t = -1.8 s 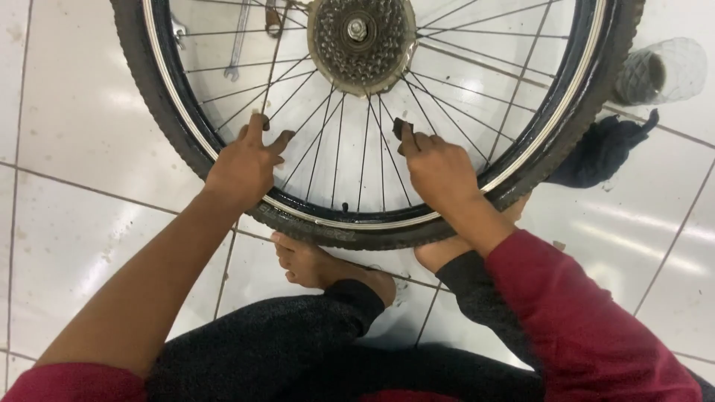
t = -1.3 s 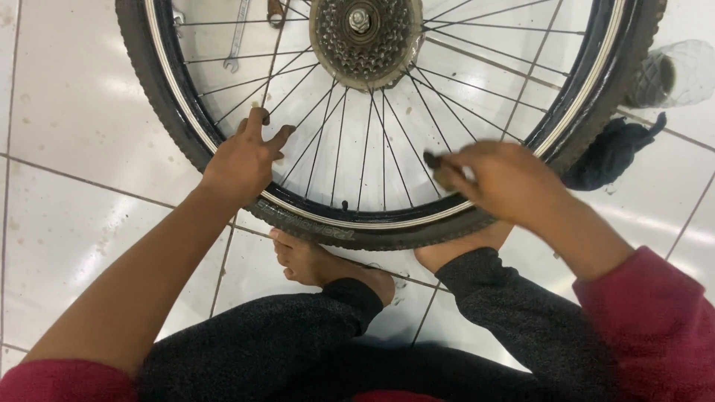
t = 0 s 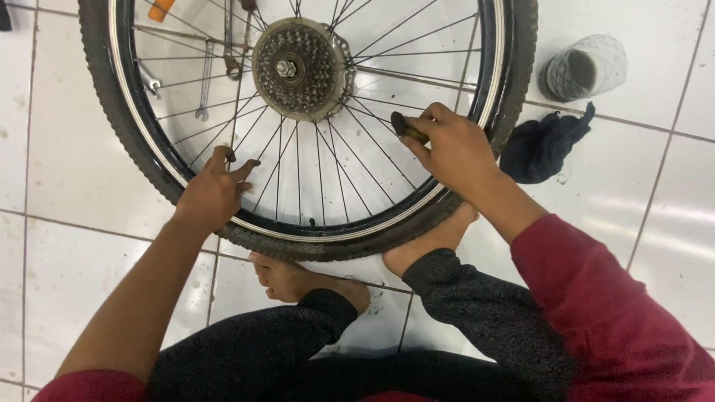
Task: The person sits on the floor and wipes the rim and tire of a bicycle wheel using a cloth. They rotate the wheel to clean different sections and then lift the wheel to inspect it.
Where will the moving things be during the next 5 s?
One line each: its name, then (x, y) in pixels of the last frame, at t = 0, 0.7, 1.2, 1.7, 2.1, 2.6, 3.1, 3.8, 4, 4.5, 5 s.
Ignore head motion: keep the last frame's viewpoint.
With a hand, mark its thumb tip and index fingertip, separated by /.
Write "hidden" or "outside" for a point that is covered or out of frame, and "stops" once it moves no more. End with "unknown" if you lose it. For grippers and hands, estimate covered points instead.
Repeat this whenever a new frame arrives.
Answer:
small dirty sponge-like cloth: (407, 127) (389, 117) (393, 122) (431, 142) (370, 157) (358, 137) (352, 117) (406, 164) (397, 143) (382, 158) (333, 123)
left hand: (248, 184)/(252, 166) (265, 169)/(255, 172) (267, 169)/(256, 173) (272, 177)/(252, 170) (272, 179)/(252, 171) (272, 176)/(255, 174) stops
right hand: (409, 141)/(410, 126) (387, 126)/(390, 112) (399, 134)/(397, 118) (431, 154)/(439, 134) (372, 168)/(375, 151) (357, 139)/(364, 129) (349, 127)/(357, 103) (414, 172)/(419, 165) (396, 145)/(407, 133) (382, 167)/(394, 157) (344, 132)/(342, 127)

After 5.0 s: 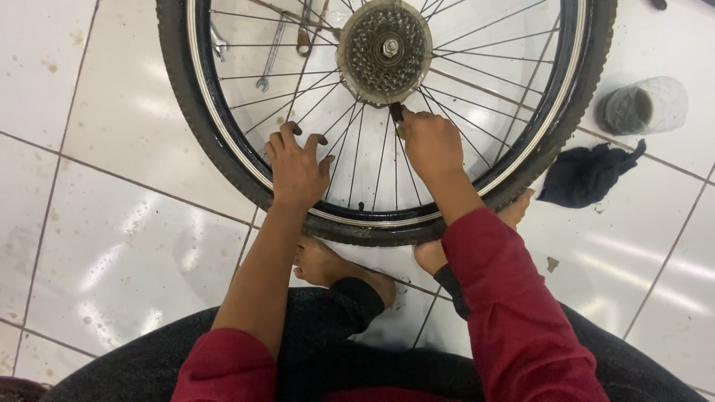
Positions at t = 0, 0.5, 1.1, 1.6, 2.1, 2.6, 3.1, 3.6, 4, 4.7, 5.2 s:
bicycle wheel: (385, 50) (384, 52) (384, 55) (382, 66) (380, 64) (381, 64) (381, 58) (375, 57) (375, 61) (378, 77) (379, 70)
small dirty sponge-like cloth: (398, 116) (425, 160) (437, 188) (415, 207) (334, 215) (359, 212) (334, 211) (306, 207) (349, 214) (354, 230) (420, 229)
left hand: (330, 158)/(319, 145) (331, 157)/(318, 144) (330, 158)/(318, 145) (333, 156)/(316, 145) (301, 146)/(307, 148) (273, 170)/(291, 162) (274, 161)/(293, 153) (273, 169)/(294, 157) (298, 189)/(316, 169) (321, 211)/(340, 190) (254, 150)/(247, 110)
right hand: (407, 127)/(405, 122) (428, 173)/(431, 166) (449, 198)/(442, 192) (430, 226)/(426, 225) (333, 225)/(338, 215) (354, 221)/(357, 216) (340, 228)/(335, 204) (308, 218)/(305, 201) (348, 226)/(342, 212) (365, 235)/(354, 221) (433, 239)/(416, 224)

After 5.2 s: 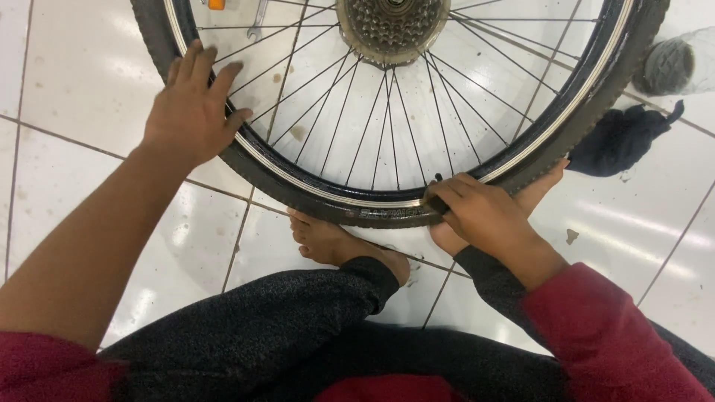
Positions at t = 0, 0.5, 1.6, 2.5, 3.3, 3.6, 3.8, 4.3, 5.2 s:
bicycle wheel: (394, 11) (396, 18) (394, 19) (395, 24) (395, 27) (395, 30) stops
small dirty sponge-like cloth: (436, 200) (374, 201) (388, 208) (434, 200) (431, 203) (401, 210) (438, 200) (428, 205) (404, 204)
left hand: (248, 111)/(236, 62) (238, 110)/(230, 92) (254, 193)/(250, 113) (302, 220)/(291, 159) (346, 233)/(323, 178) (329, 230)/(324, 174) (275, 222)/(324, 161) (262, 195)/(292, 165) (224, 150)/(259, 131)
right hand: (450, 210)/(432, 194) (399, 211)/(371, 194) (414, 211)/(384, 203) (456, 198)/(437, 198) (448, 207)/(428, 202) (421, 211)/(399, 210) (465, 199)/(435, 195) (452, 205)/(434, 202) (430, 206)/(401, 205)

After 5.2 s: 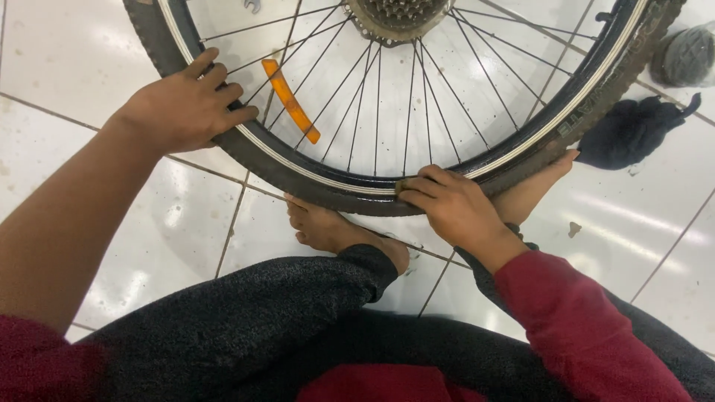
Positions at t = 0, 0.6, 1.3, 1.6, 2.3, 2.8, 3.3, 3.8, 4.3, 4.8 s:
small dirty sponge-like cloth: (406, 191) (387, 192) (328, 175) (393, 191) (393, 191) (320, 183) (398, 191) (373, 184) (374, 189) (400, 189)
left hand: (216, 128)/(253, 109) (233, 166)/(275, 127) (242, 173)/(274, 139) (270, 190)/(300, 153) (244, 185)/(290, 147) (280, 192)/(312, 159) (260, 179)/(296, 153) (290, 200)/(319, 160) (311, 207)/(333, 172) (272, 196)/(309, 161)
right hand: (432, 194)/(402, 192) (417, 193)/(384, 192) (346, 177)/(325, 166) (412, 190)/(392, 185) (417, 191)/(395, 188) (334, 182)/(315, 176) (417, 190)/(396, 190) (396, 182)/(371, 178) (394, 192)/(372, 190) (424, 186)/(402, 189)

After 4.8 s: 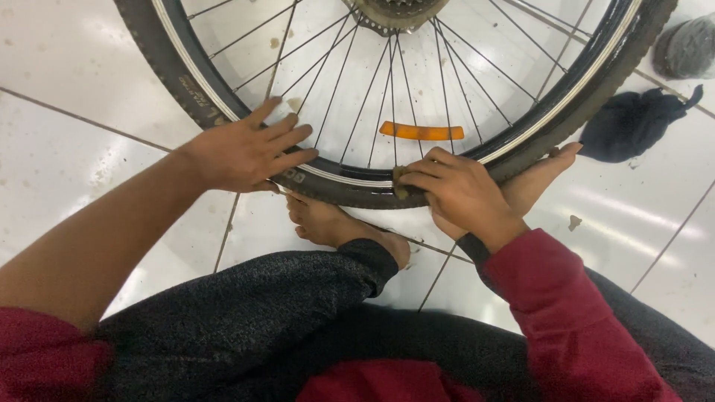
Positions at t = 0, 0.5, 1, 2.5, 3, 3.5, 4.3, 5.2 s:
bicycle wheel: (400, 4) outside (393, 10) outside outside (396, 4) outside outside
small dirty sponge-like cloth: (402, 182) (333, 185) (374, 190) (427, 186) (346, 190) (426, 187) (316, 176) (371, 190)
left hand: (271, 190)/(310, 154) (275, 190)/(300, 152) (309, 211)/(327, 164) (323, 212)/(341, 170) (326, 214)/(337, 171) (240, 180)/(282, 142) (246, 168)/(268, 146) (348, 216)/(350, 179)
right hand: (426, 179)/(405, 182) (348, 182)/(326, 178) (392, 192)/(371, 192) (443, 183)/(424, 186) (363, 191)/(343, 186) (450, 187)/(429, 188) (328, 183)/(313, 178) (387, 196)/(368, 191)

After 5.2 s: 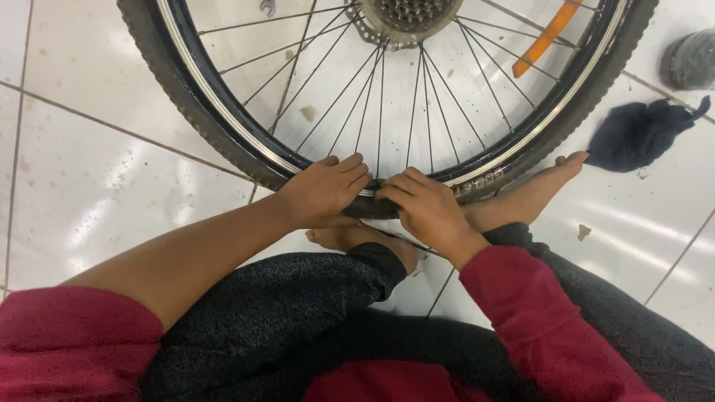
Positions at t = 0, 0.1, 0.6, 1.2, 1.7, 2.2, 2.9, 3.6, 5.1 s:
bicycle wheel: (403, 6) (408, 10) (401, 29) (407, 9) (400, 11) (403, 8) outside outside outside
small dirty sponge-like cloth: (383, 195) (391, 197) (410, 191) (359, 189) (408, 193) (421, 187) (379, 194) (427, 195) (291, 173)
left hand: (360, 221)/(363, 185) (362, 217)/(362, 186) (265, 194)/(275, 138) (285, 197)/(280, 151) (336, 218)/(330, 174) (310, 210)/(329, 157) (257, 184)/(268, 142) (321, 205)/(328, 168) (169, 65)/(133, 18)
right hand: (398, 201)/(381, 196) (413, 199)/(390, 196) (434, 196)/(406, 196) (379, 194)/(354, 190) (426, 199)/(405, 198) (446, 189)/(426, 185) (399, 199)/(377, 197) (445, 196)/(423, 193) (310, 179)/(278, 174)

